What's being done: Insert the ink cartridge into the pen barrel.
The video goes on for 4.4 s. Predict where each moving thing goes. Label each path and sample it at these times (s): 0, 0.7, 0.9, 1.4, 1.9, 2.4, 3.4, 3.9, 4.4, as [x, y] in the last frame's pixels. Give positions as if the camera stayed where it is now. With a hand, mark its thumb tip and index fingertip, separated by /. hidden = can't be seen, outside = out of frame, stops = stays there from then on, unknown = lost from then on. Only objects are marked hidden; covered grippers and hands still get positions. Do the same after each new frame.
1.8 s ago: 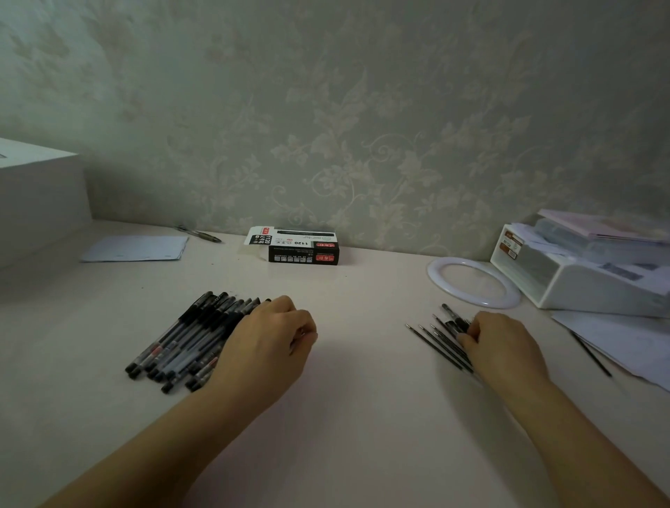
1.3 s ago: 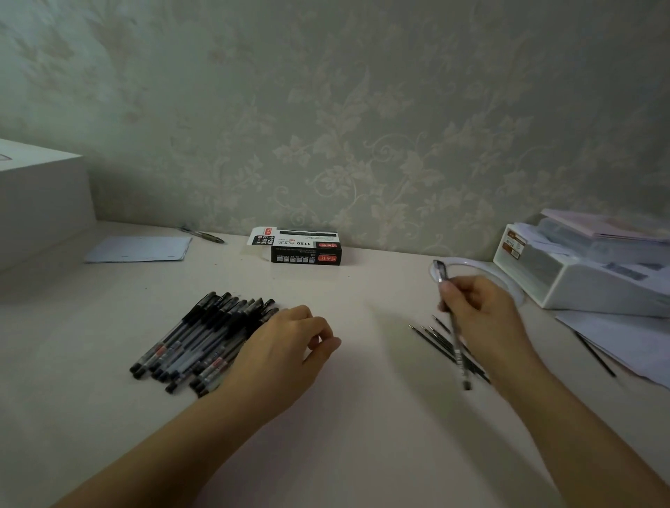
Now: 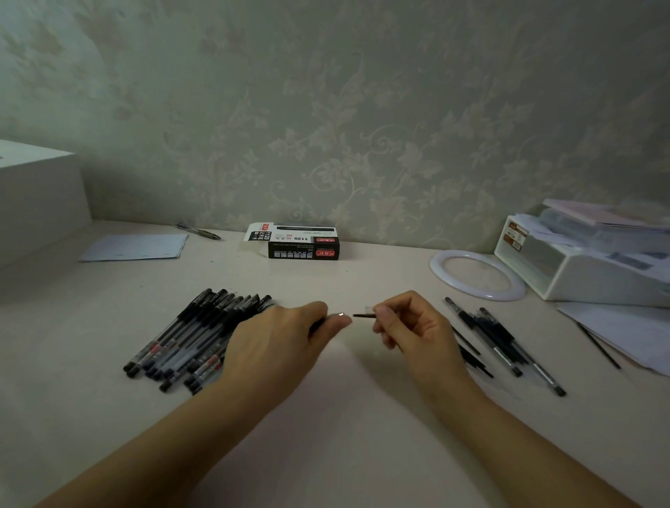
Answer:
black gel pen with clear barrel: [318, 324] [329, 330] [336, 333] [335, 333] [336, 335] [337, 329] [338, 327] [336, 319] [281, 307]
clear pen cap with black clip: [366, 314] [358, 353] stops
silver pen tip cone: [339, 315] [350, 328] [353, 333] [353, 331] [351, 335] [354, 327] [364, 339] stops
thin black ink cartridge: hidden hidden hidden hidden hidden hidden [353, 323] [369, 307] [401, 312]
left hand: [347, 319]/[300, 338] [339, 329]/[335, 329] [346, 334]/[346, 333] [351, 335]/[347, 335] [348, 335]/[344, 338] [345, 329]/[356, 322] [334, 325]/[361, 309] [340, 318]/[361, 286] [287, 306]/[283, 302]
right hand: [376, 311]/[377, 317] [363, 320]/[364, 326] [351, 329]/[351, 344] [359, 322]/[355, 335] [355, 333]/[354, 333] [357, 325]/[355, 330] [371, 325]/[367, 323] [399, 292]/[387, 296] [406, 319]/[403, 321]

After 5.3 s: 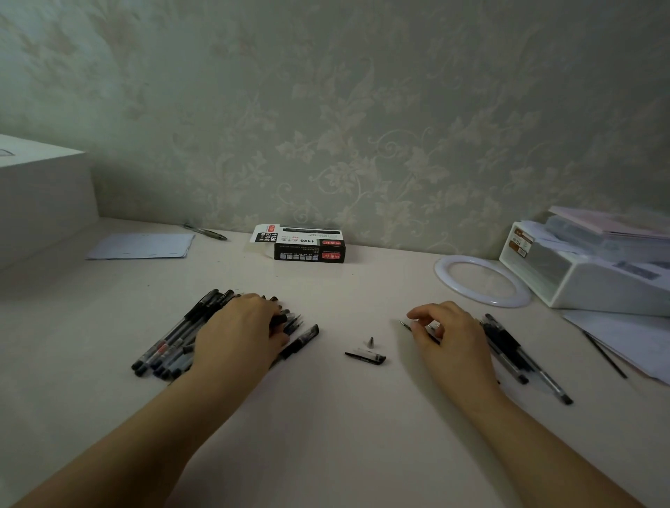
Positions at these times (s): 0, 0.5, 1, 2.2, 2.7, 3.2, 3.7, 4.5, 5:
black gel pen with clear barrel: [278, 319] [285, 319] [345, 331] [339, 337] [335, 338] [331, 315] [342, 334] [347, 337] [350, 339]
silver pen tip cone: [371, 342] [371, 342] [371, 342] [371, 342] [371, 342] [371, 342] [386, 326] [359, 336] [362, 338]
thin black ink cartridge: [293, 329] [294, 327] [380, 321] [396, 313] [399, 312] [362, 293] [355, 329] hidden hidden
left hand: [288, 320]/[275, 327] [284, 316]/[273, 327] [366, 331]/[354, 327] [360, 332]/[351, 339] [357, 329]/[343, 344] [350, 315]/[344, 319] [353, 330]/[356, 331] [354, 336]/[357, 338] [361, 341]/[366, 335]
right hand: [414, 321]/[408, 317] [413, 319]/[406, 313] [367, 325]/[360, 325] [396, 306]/[379, 315] [398, 306]/[382, 315] [379, 315]/[386, 313] [387, 321]/[385, 326] [362, 338]/[359, 329] [363, 331]/[364, 351]

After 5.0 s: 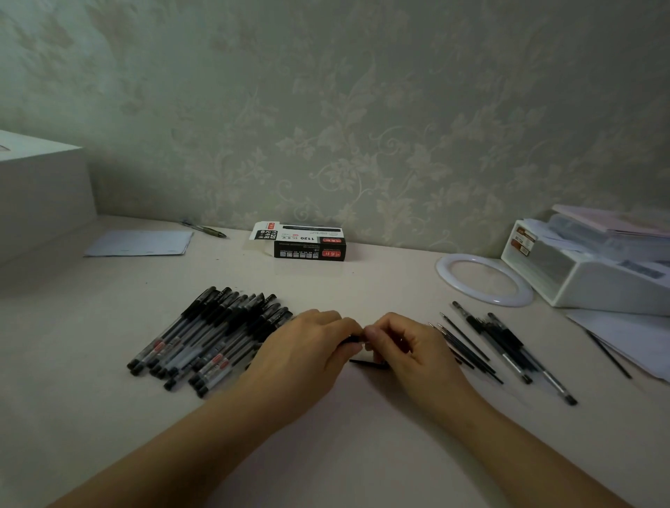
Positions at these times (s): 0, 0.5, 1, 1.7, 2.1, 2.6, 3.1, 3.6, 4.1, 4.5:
black gel pen with clear barrel: [351, 338] [350, 339] [343, 334] [346, 336] [349, 336] [325, 328] [335, 345] [349, 341] [354, 337] [271, 274]
clear pen cap with black clip: [367, 361] [367, 361] [367, 361] [367, 361] [367, 361] [364, 346] [374, 339] [370, 341] [374, 335] [293, 264]
silver pen tip cone: [363, 337] [367, 339] [360, 334] [362, 334] [363, 334] [347, 324] [360, 341] hidden hidden hidden
left hand: [362, 340]/[368, 334] [362, 339]/[370, 333] [362, 335]/[366, 329] [365, 339]/[366, 338] [361, 336]/[368, 336] [339, 323]/[340, 324] [357, 342]/[364, 341] [354, 336]/[356, 337] [358, 330]/[359, 329] [275, 269]/[276, 269]
right hand: [364, 330]/[365, 350] [368, 324]/[367, 352] [365, 328]/[363, 342] [363, 329]/[362, 351] [365, 330]/[368, 354] [362, 345]/[372, 345] [360, 346]/[356, 340] [365, 344]/[361, 341] [367, 340]/[364, 337] [387, 313]/[377, 311]

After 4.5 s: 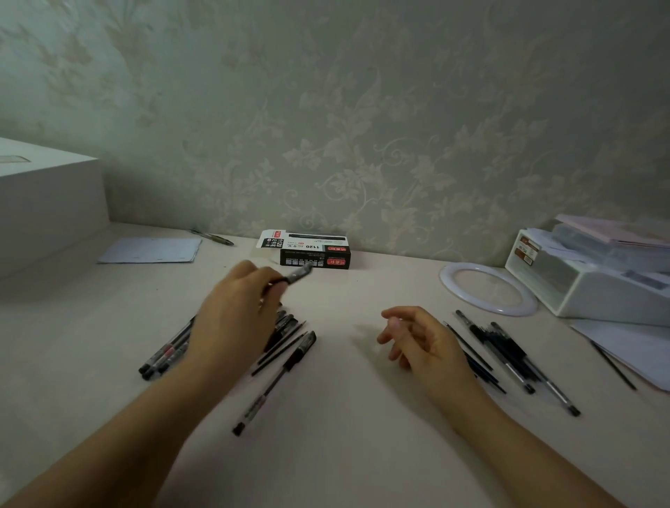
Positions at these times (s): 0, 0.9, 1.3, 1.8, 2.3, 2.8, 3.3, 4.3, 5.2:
black gel pen with clear barrel: [277, 283] [252, 311] hidden hidden hidden hidden hidden hidden hidden
clear pen cap with black clip: [299, 273] [263, 307] hidden hidden hidden hidden hidden hidden hidden
black gel pen with clear barrel: [495, 352] [495, 352] [495, 352] [481, 333] [477, 329] [378, 333] [350, 328] [333, 325] [351, 346]
clear pen cap with black clip: [463, 317] [463, 317] [463, 317] [465, 318] [461, 313] [414, 304] [389, 324] [376, 332] hidden
silver pen tip cone: hidden hidden hidden hidden hidden hidden hidden [346, 322] [363, 347]
left hand: [281, 278]/[283, 278] [261, 302]/[254, 296] [366, 351]/[369, 335] [349, 355]/[349, 351] [341, 346]/[343, 345] [363, 338]/[356, 344] [343, 327]/[347, 328] [342, 325]/[332, 331] [362, 348]/[359, 349]
right hand: [390, 322]/[381, 320] [385, 329]/[377, 329] [385, 330]/[379, 328] [473, 330]/[480, 335] [477, 328]/[487, 337] [391, 319]/[383, 328] [393, 320]/[392, 325] [381, 334]/[384, 331] [364, 343]/[364, 357]

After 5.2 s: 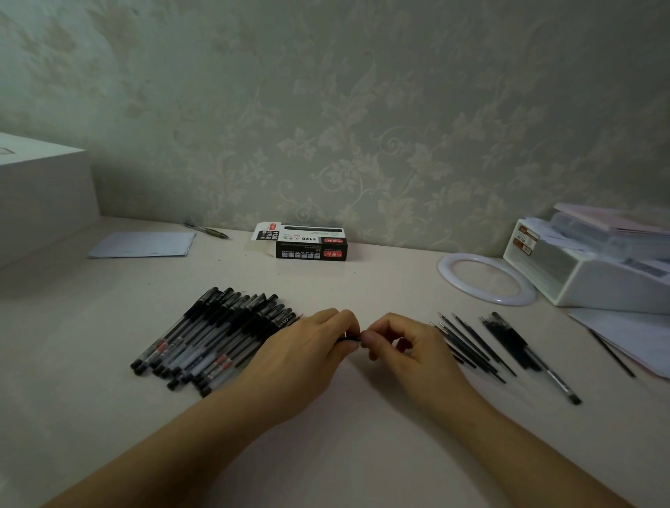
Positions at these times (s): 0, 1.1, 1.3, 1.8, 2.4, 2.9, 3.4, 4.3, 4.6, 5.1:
black gel pen with clear barrel: [348, 337] [345, 337] [344, 338] [344, 336] [341, 330] [341, 332] [338, 320] [329, 321] [323, 318] [267, 294]
silver pen tip cone: [360, 338] [358, 337] [359, 337] [360, 334] [394, 317] [386, 336] stops
thin black ink cartridge: hidden hidden hidden hidden [366, 325] [363, 327] [366, 308] [417, 321] [417, 325] [434, 334]
left hand: [359, 340]/[356, 341] [359, 340]/[356, 341] [357, 341]/[354, 343] [359, 340]/[356, 341] [349, 329]/[363, 321] [347, 330]/[357, 324] [354, 319]/[365, 309] [341, 318]/[352, 306] [335, 314]/[345, 302] [271, 290]/[269, 299]
right hand: [361, 334]/[362, 349] [362, 332]/[362, 338] [360, 340]/[362, 336] [359, 334]/[361, 329] [395, 309]/[394, 311] [386, 337]/[381, 335] [373, 315]/[367, 317] [421, 325]/[419, 328] [422, 328]/[417, 324] [412, 315]/[406, 309]

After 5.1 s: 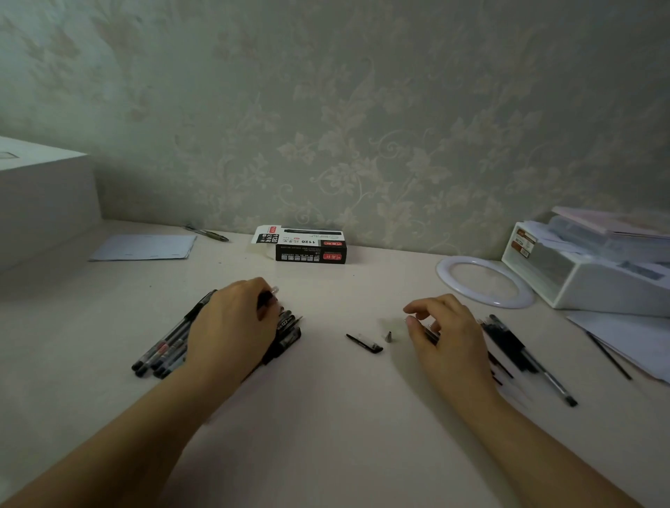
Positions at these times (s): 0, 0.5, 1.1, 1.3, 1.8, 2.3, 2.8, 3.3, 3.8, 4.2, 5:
black gel pen with clear barrel: [266, 296] [276, 315] [279, 321] [291, 301] [341, 317] [331, 332] [331, 334] [331, 335] [333, 337] [329, 334] [338, 342]
silver pen tip cone: [388, 336] [388, 336] [388, 336] [388, 336] [388, 336] [388, 336] [388, 336] [388, 336] [388, 336] [388, 336] [360, 336]
thin black ink cartridge: hidden hidden [293, 331] [304, 310] [372, 324] [398, 314] [398, 315] [398, 315] [370, 322] [358, 324] hidden
left hand: [270, 293]/[268, 301] [283, 314]/[276, 323] [279, 320]/[265, 334] [295, 302]/[279, 315] [371, 331]/[357, 318] [352, 323]/[354, 326] [356, 324]/[358, 328] [356, 327]/[356, 332] [357, 329]/[357, 333] [353, 325]/[362, 321] [361, 341]/[363, 339]
right hand: [410, 318]/[404, 311] [412, 319]/[405, 313] [411, 320]/[404, 314] [409, 317]/[402, 313] [379, 313]/[367, 321] [427, 302]/[413, 310] [426, 301]/[411, 311] [424, 300]/[413, 309] [360, 331]/[356, 333] [384, 336]/[381, 325] [364, 342]/[360, 332]

